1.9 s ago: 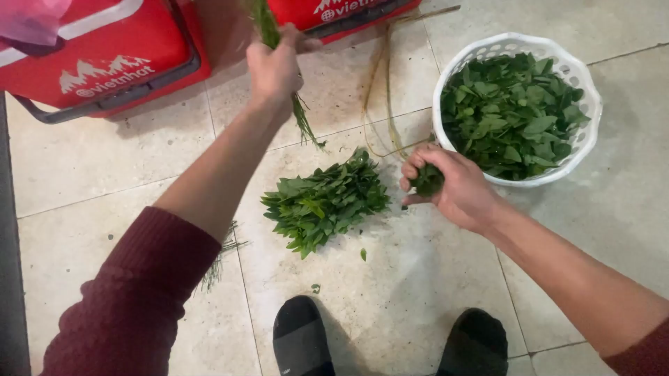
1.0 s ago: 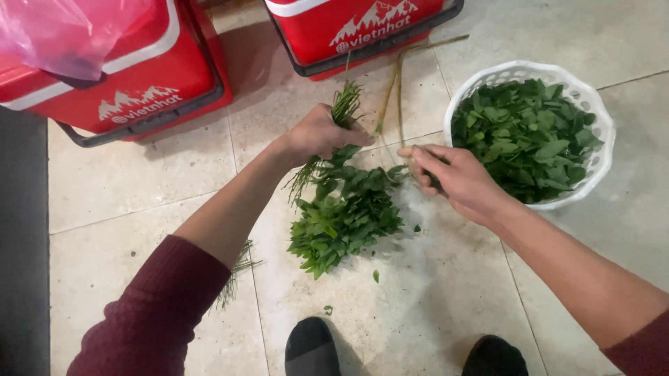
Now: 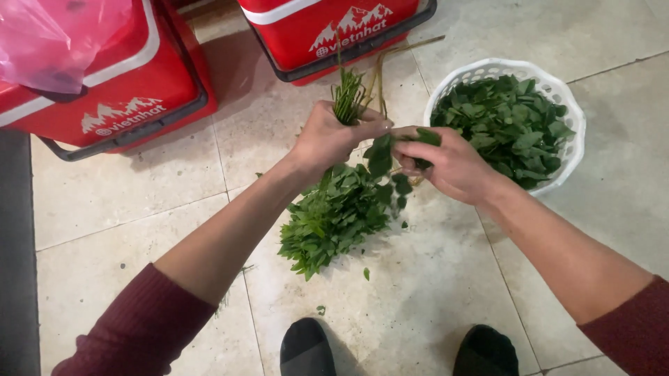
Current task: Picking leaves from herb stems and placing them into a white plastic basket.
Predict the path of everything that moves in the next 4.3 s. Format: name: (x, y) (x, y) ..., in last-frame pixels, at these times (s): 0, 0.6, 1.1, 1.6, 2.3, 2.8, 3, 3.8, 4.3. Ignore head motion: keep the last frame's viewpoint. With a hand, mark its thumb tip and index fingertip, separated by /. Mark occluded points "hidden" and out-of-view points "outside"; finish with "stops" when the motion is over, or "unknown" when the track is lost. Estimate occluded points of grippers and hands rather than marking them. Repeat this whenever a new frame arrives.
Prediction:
bundle of bare green stems: (343, 113) (321, 108) (283, 131) (311, 151) (296, 145) (372, 133) (364, 132) (411, 135) (306, 78)
handful of green leaves: (424, 146) (411, 184) (433, 172) (433, 174) (420, 164) (529, 111) (520, 109) hidden hidden
left hand: (393, 127)/(383, 128) (357, 101)/(357, 115) (302, 123)/(301, 131) (323, 163)/(319, 152) (344, 155)/(337, 150) (404, 168)/(399, 158) (400, 155)/(393, 149) (455, 140)/(441, 148) (332, 61)/(339, 65)
right hand: (398, 145)/(392, 148) (386, 143)/(386, 162) (411, 156)/(409, 169) (408, 165)/(404, 178) (392, 173)/(387, 148) (495, 105)/(500, 105) (488, 127)/(504, 102) (462, 99)/(451, 110) (420, 152)/(421, 172)

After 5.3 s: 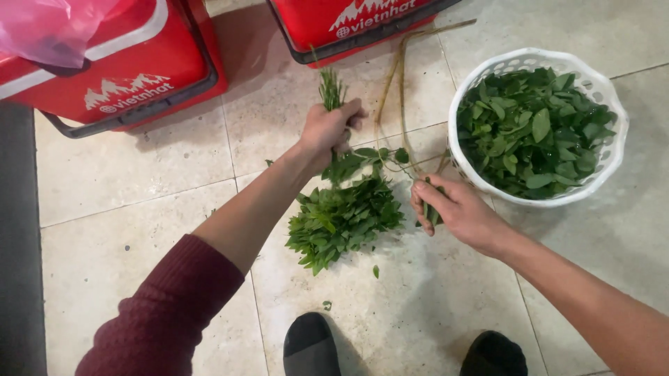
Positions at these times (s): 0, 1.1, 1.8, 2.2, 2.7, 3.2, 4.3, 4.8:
bundle of bare green stems: (332, 104) (336, 158) (357, 150) (415, 139) (411, 119) (449, 113) (171, 179) (206, 256)
left hand: (358, 102)/(362, 117) (347, 171)/(339, 166) (389, 185)/(373, 179) (444, 172)/(435, 167) (447, 142)/(435, 144) (501, 134)/(494, 136) (203, 154)/(193, 178) (232, 222)/(210, 218)
right hand: (418, 185)/(416, 206) (430, 183)/(419, 188) (394, 199)/(383, 155) (459, 149)/(455, 147) (544, 119)/(566, 85) (506, 106)/(491, 118) (385, 236)/(390, 242) (397, 238)/(413, 252)

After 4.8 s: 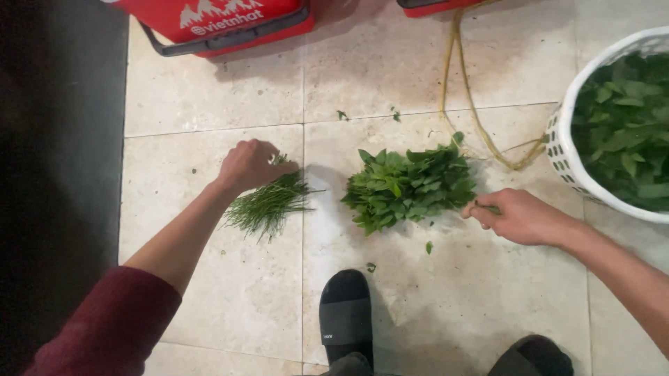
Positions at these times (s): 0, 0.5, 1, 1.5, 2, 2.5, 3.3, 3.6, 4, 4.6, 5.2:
left hand: (296, 166)/(274, 157) (439, 187)/(450, 131) (415, 120)/(419, 111) (439, 130)/(434, 122) (563, 124)/(563, 90) outside outside (489, 117)/(483, 121) (492, 139)/(486, 136) (647, 112)/(609, 71) (599, 145)/(594, 132)
right hand: (469, 215)/(483, 234) (490, 217)/(491, 227) (498, 214)/(491, 214) (497, 197)/(495, 193) (558, 102)/(548, 90) outside outside outside outside (600, 110)/(600, 111) outside

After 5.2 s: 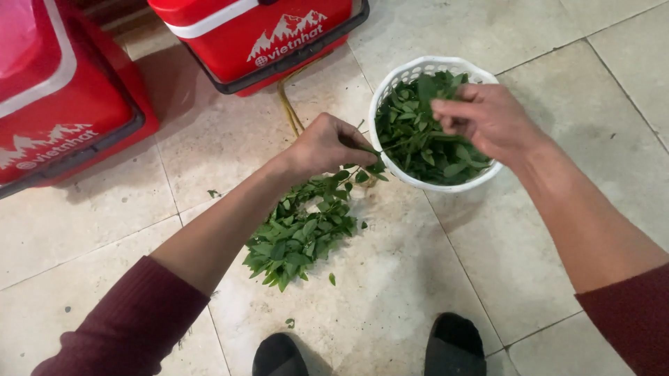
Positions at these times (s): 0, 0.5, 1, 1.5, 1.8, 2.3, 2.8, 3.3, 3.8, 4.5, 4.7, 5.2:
small bunch of thin herb stems: hidden hidden hidden hidden hidden (280, 163) (328, 133) (348, 120) (406, 98) (275, 92) (253, 143) (283, 178)
left hand: (377, 162)/(374, 153) (411, 117)/(402, 106) (427, 116)/(410, 97) (345, 69)/(357, 86) (261, 112)/(269, 131) (298, 175)/(296, 173) (365, 149)/(361, 133) (379, 136)/(376, 141) (451, 98)/(436, 120) (269, 58)/(276, 75) (258, 122)/(271, 134) (301, 190)/(290, 189)
right hand: (434, 104)/(444, 108) (446, 107)/(468, 98) (417, 98)/(414, 100) (382, 138)/(381, 156) (379, 148)/(370, 158) (365, 167)/(355, 162) (369, 131)/(370, 128) (456, 95)/(451, 86) (450, 81)/(448, 92) (457, 97)/(453, 91) (468, 60)/(457, 82) (452, 96)/(456, 80)

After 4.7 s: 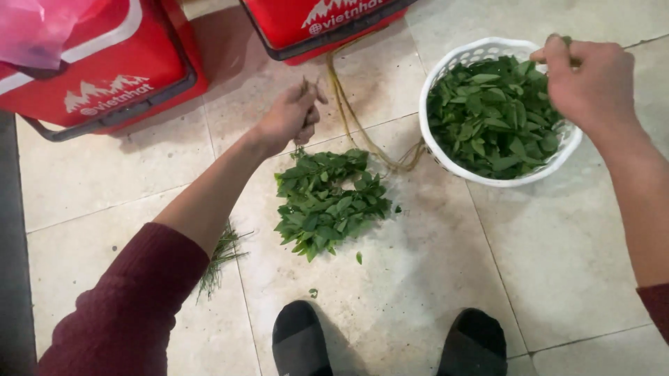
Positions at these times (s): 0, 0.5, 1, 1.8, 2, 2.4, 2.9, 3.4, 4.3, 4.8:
small bunch of thin herb stems: (303, 110) (325, 150) (340, 117) (387, 117) (378, 113) (403, 104) (390, 75) (340, 150) (413, 101) (408, 85)
left hand: (310, 88)/(321, 102) (341, 164)/(330, 162) (362, 125)/(363, 124) (410, 153)/(405, 147) (405, 150)/(400, 143) (452, 123)/(443, 123) (430, 62)/(435, 68) (353, 169)/(346, 160) (439, 132)/(433, 129) (445, 99)/(441, 105)
right hand: (549, 40)/(530, 65) (521, 81)/(527, 64) (406, 142)/(408, 96) (421, 128)/(422, 126) (461, 100)/(462, 105) (455, 93)/(446, 95) (456, 102)/(455, 118) (463, 110)/(457, 126) (445, 112)/(449, 110) (526, 54)/(531, 54)

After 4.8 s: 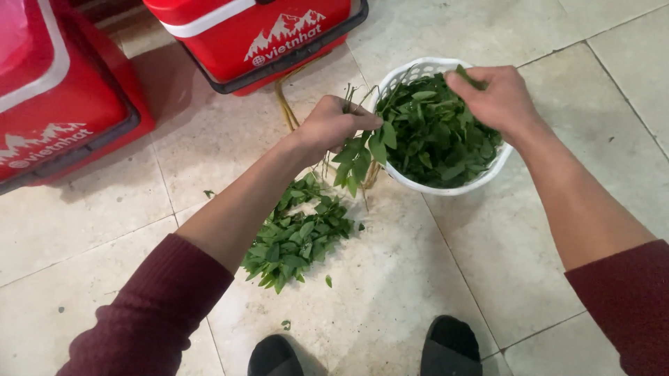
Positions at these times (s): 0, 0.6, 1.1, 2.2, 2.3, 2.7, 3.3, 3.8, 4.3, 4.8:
small bunch of thin herb stems: (345, 113) (367, 110) (338, 90) (253, 168) (269, 175) (265, 161) (238, 169) (304, 157) (368, 130) (371, 103)
left hand: (380, 123)/(378, 129) (406, 114)/(407, 118) (366, 86)/(371, 103) (278, 179)/(274, 175) (282, 193)/(277, 187) (280, 176)/(274, 186) (279, 175)/(268, 189) (335, 178)/(330, 186) (412, 133)/(404, 153) (418, 98)/(410, 111)
right hand: (447, 76)/(454, 75) (424, 87)/(412, 94) (376, 128)/(377, 145) (308, 193)/(312, 189) (320, 185)/(321, 182) (340, 160)/(343, 158) (314, 181)/(317, 191) (340, 167)/(331, 148) (424, 121)/(418, 119) (411, 126)/(407, 146)

